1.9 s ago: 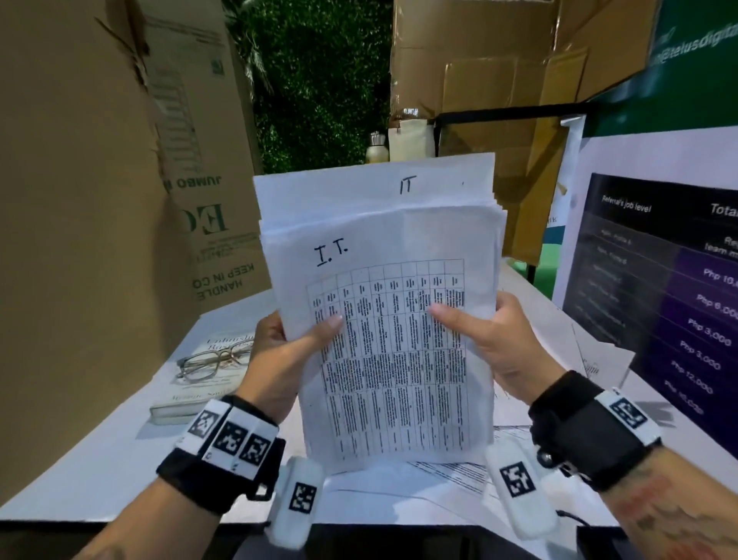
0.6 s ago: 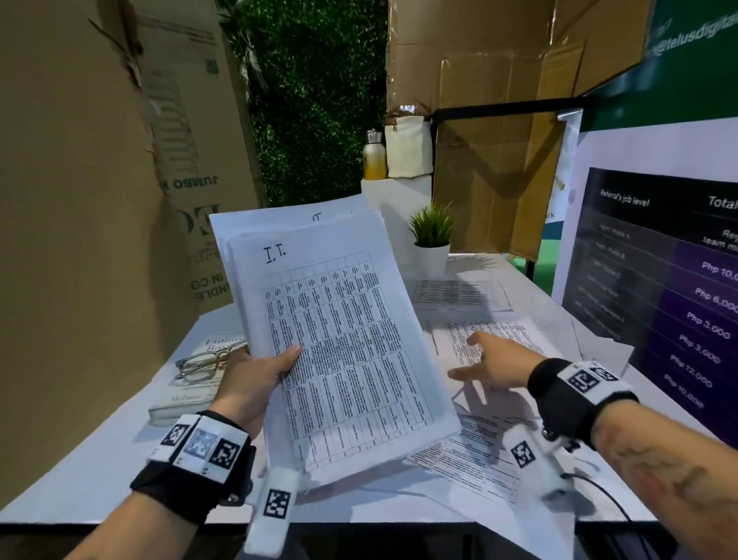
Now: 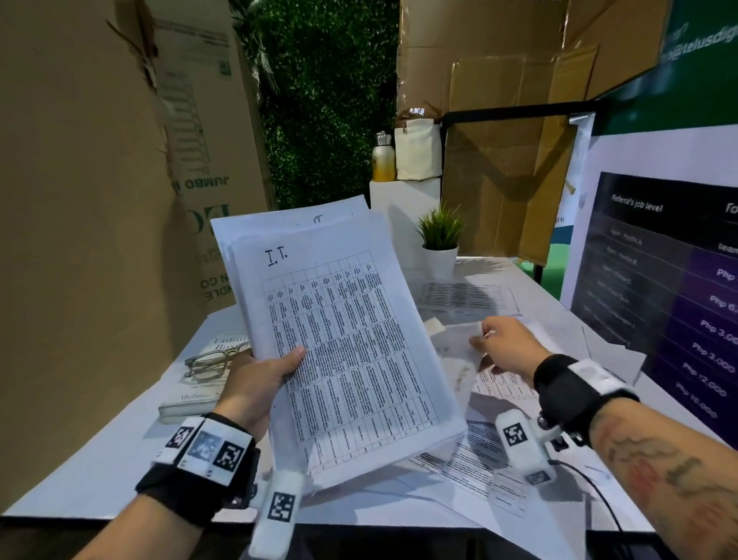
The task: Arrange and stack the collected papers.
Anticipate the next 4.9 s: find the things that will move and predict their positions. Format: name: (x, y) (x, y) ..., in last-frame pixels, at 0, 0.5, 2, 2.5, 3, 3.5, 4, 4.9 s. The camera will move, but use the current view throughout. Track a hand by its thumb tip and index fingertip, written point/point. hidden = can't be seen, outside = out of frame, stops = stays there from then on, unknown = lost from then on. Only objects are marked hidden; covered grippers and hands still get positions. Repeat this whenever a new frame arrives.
stack of papers marked I.T.: (338, 346) (333, 347) (393, 330) (377, 342) (362, 334) (319, 353) (321, 353) (328, 354)
printed sheet with gray columns: (455, 369) (526, 463) hidden hidden hidden hidden hidden hidden
printed paper sheet: hidden hidden hidden hidden hidden (416, 329) (444, 344) (540, 365)
left hand: (302, 347)/(301, 347) (300, 351)/(302, 349) (347, 323)/(294, 250) (344, 334)/(332, 307) (333, 341)/(322, 329) (277, 349)/(280, 342) (281, 349)/(285, 337) (292, 343)/(293, 330)
right hand: (477, 339)/(479, 347) (561, 372)/(560, 363) (443, 310)/(441, 289) (427, 349)/(421, 323) (412, 381)/(404, 349) (437, 337)/(465, 339) (479, 350)/(489, 354) (611, 359)/(624, 372)

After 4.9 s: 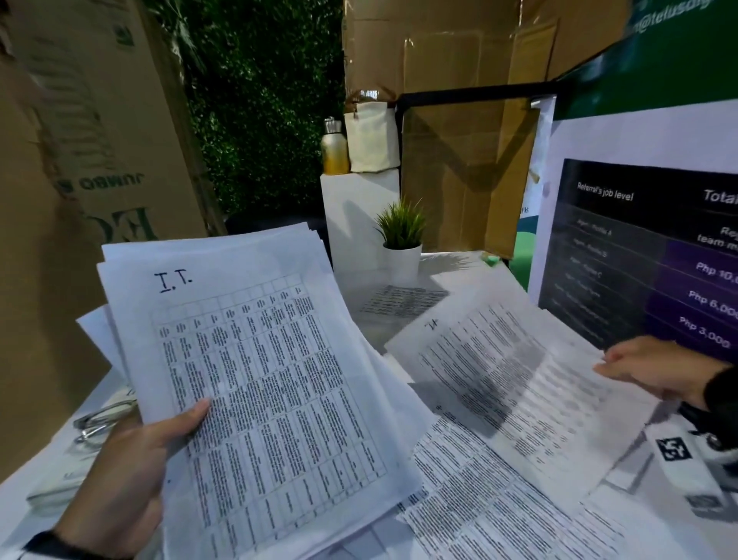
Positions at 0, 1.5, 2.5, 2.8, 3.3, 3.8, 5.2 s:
stack of papers marked I.T.: (263, 402) (269, 403) (225, 399) (230, 401) (241, 398) (244, 403) (343, 392)
printed paper sheet: (519, 381) (556, 310) (600, 403) stops
left hand: (210, 397)/(215, 374) (218, 403)/(230, 387) (174, 411)/(182, 389) (180, 415)/(194, 398) (191, 409)/(201, 389) (191, 411)/(199, 387) (298, 404)/(260, 353)
right hand: (596, 371)/(611, 386) (617, 285)/(621, 286) (449, 469)/(466, 418) (451, 466)/(464, 417) (452, 464)/(464, 423) (450, 463)/(460, 419) (426, 365)/(408, 332)

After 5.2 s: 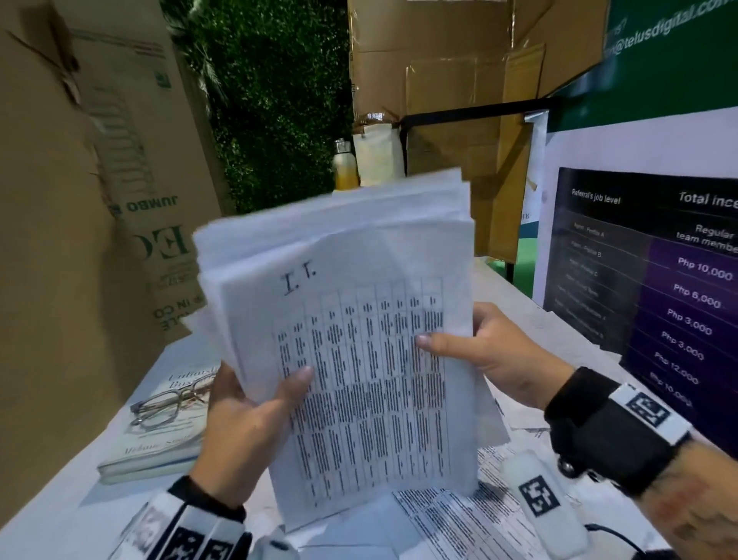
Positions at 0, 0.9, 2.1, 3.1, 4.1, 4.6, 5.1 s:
stack of papers marked I.T.: (357, 364) (338, 370) (340, 395) (350, 359) (316, 372) (248, 359) (218, 346)
sheet with dense printed table: (467, 520) (467, 520) (467, 520) (467, 520) (467, 520) (438, 476) (400, 412)
left hand: (323, 369)/(291, 335) (245, 260)/(249, 241) (284, 355)/(286, 341) (294, 332)/(279, 292) (257, 355)/(262, 362) (202, 352)/(205, 346) (167, 348)/(177, 345)
right hand: (424, 341)/(410, 318) (389, 296)/(386, 267) (469, 453)/(459, 463) (409, 322)/(407, 291) (442, 386)/(462, 364) (448, 439)/(455, 411) (435, 400)/(443, 382)

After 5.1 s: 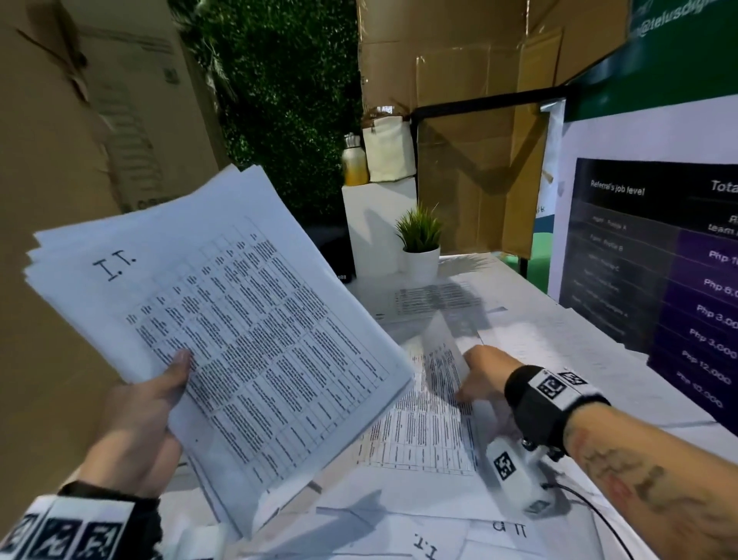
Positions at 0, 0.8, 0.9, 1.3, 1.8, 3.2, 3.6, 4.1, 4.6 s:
stack of papers marked I.T.: (231, 346) (359, 370) (370, 364) (345, 314) (339, 312) (345, 377) (323, 366) (319, 364) (311, 365)
printed paper sheet: (565, 352) (565, 352) (565, 352) (565, 352) (565, 352) (565, 352) (565, 352) (577, 365) (564, 383)
sheet with dense printed table: (421, 416) (507, 287) (532, 287) (489, 228) (501, 292) hidden hidden hidden hidden
left hand: (179, 349)/(190, 345) (307, 351)/(305, 331) (309, 344)/(317, 327) (293, 322)/(306, 306) (285, 326)/(286, 318) (298, 343)/(283, 320) (272, 357)/(274, 358) (279, 363)/(280, 355) (260, 361)/(271, 363)
right hand: (452, 401)/(460, 382) (445, 264)/(423, 249) (444, 243)/(423, 240) (444, 273)/(432, 280) (425, 315)/(418, 278) (398, 296)/(390, 282) (546, 339)/(566, 319) (639, 377)/(673, 386) (611, 403)/(654, 427)

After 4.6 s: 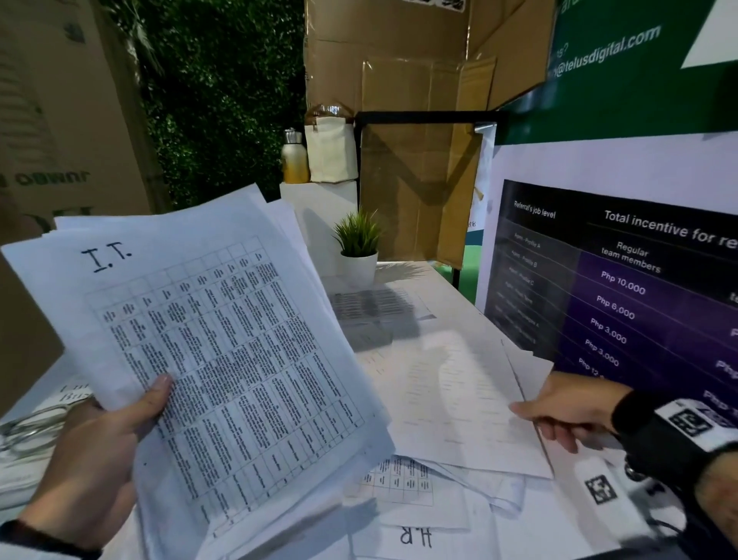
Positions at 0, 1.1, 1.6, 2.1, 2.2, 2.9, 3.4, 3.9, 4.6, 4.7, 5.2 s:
stack of papers marked I.T.: (219, 375) (220, 372) (215, 364) (209, 358) (224, 352) (273, 360) (277, 370) (278, 376) (277, 387) (268, 354) (259, 330)
printed paper sheet: (461, 398) (452, 384) (461, 268) (475, 185) (440, 217) (371, 242) hidden hidden hidden hidden hidden
left hand: (153, 372)/(170, 373) (168, 374)/(174, 366) (164, 369)/(171, 357) (157, 366)/(174, 357) (162, 366)/(181, 351) (203, 352)/(212, 342) (214, 362)/(191, 305) (190, 324)/(196, 259) (189, 326)/(204, 268) (172, 253)/(163, 215) (209, 340)/(203, 321)
right hand: (516, 409)/(549, 431) (492, 350)/(501, 332) (499, 256)/(497, 251) (531, 186)/(533, 174) (494, 208)/(492, 197) (369, 275)/(340, 298) (347, 347)/(339, 314) (374, 319)/(345, 276) (334, 322)/(331, 285) (337, 289)/(328, 258) (313, 349)/(340, 323)

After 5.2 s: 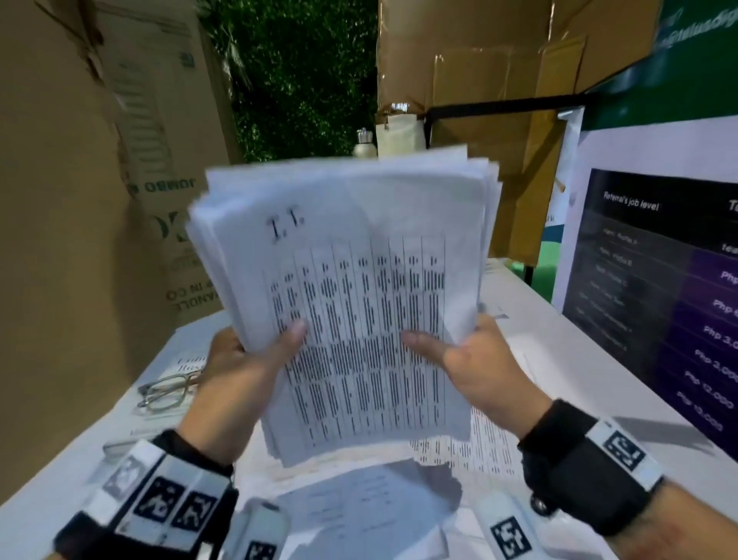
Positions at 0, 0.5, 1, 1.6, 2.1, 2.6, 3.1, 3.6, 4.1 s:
stack of papers marked I.T.: (352, 318) (284, 348) (186, 327) (325, 354) (313, 320) (335, 346) (255, 369) (277, 356) (338, 332)
sheet with faint text rows: (363, 508) (363, 508) (307, 474) (434, 256) (460, 191) hidden hidden hidden hidden
lightly printed white sheet: hidden (437, 364) (437, 364) hidden hidden hidden (423, 362) (426, 326) hidden
left hand: (313, 325)/(306, 307) (233, 355)/(243, 354) (157, 360)/(175, 347) (266, 363)/(279, 360) (288, 333)/(258, 318) (332, 314)/(325, 332) (177, 368)/(189, 365) (224, 345)/(232, 339) (275, 318)/(281, 307)
right hand: (401, 339)/(422, 316) (386, 427)/(401, 395) (375, 454)/(383, 403) (442, 319)/(424, 318) (409, 342)/(405, 324) (374, 348)/(390, 326) (445, 373)/(480, 353) (466, 291)/(466, 294) (444, 194)/(407, 223)

